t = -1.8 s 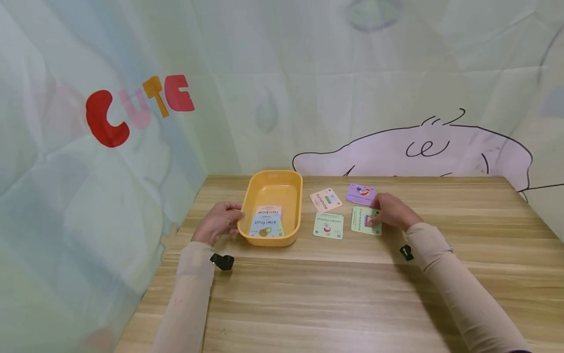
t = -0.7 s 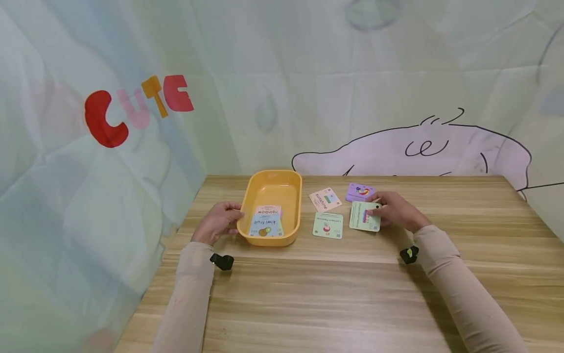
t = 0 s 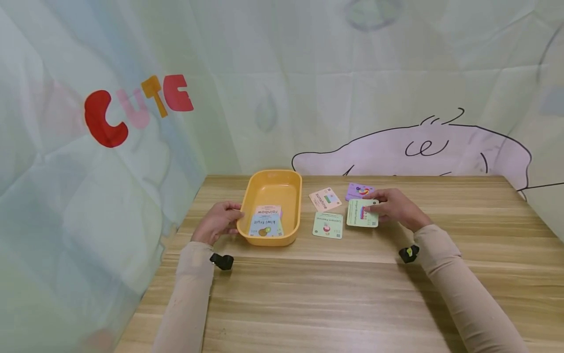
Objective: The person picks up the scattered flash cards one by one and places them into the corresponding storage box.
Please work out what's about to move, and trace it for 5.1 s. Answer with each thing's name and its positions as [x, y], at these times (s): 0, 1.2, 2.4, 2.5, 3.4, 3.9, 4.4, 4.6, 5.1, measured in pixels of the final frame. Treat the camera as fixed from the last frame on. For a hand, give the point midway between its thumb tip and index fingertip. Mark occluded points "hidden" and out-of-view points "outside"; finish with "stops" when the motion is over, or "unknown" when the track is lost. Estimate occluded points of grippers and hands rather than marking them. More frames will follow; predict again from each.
green flash card with purple rectangular picture: [363, 213] [348, 205] [329, 199] [328, 198] [313, 199] [304, 200] [298, 201] [296, 202] [293, 202]
right hand: [352, 204] [338, 197] [320, 191] [318, 190] [303, 190] [293, 192] [288, 193] [286, 193] [283, 194]

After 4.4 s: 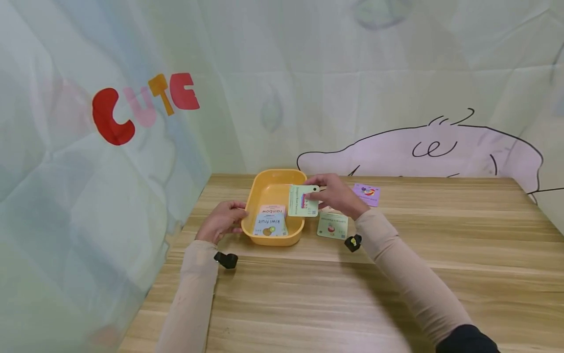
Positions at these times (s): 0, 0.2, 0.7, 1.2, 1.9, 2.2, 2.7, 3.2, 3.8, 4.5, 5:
green flash card with purple rectangular picture: [303, 201] [301, 202] [298, 201] [295, 203] [291, 203] [290, 204] [288, 204] [286, 206] stops
right hand: [293, 193] [291, 193] [288, 193] [285, 194] [281, 195] [279, 195] [277, 195] [276, 197] stops

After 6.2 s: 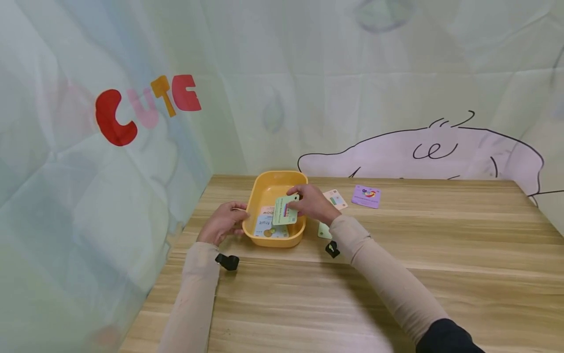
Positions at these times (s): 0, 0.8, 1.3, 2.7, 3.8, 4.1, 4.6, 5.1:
green flash card with purple rectangular picture: [285, 210] [275, 223] stops
right hand: [276, 201] [276, 200] [280, 197] [342, 183] [352, 189] stops

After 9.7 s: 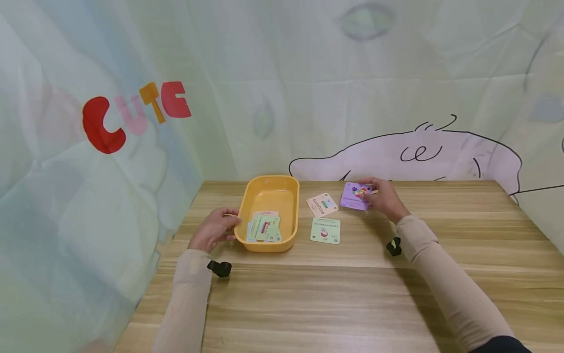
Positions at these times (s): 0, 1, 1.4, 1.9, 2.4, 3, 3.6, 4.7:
purple flash card: [356, 196] [351, 195] [346, 195] [337, 197] [323, 198] [311, 200] [302, 202] [292, 206]
right hand: [347, 190] [343, 190] [339, 190] [329, 191] [316, 192] [303, 193] [294, 196] [284, 199]

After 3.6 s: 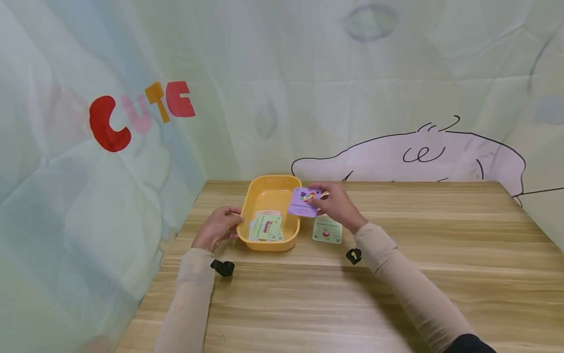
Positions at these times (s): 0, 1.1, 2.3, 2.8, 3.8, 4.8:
purple flash card: [304, 202] [294, 205] [281, 227] stops
right hand: [296, 195] [287, 199] [284, 198] [298, 202] [316, 221] [319, 226]

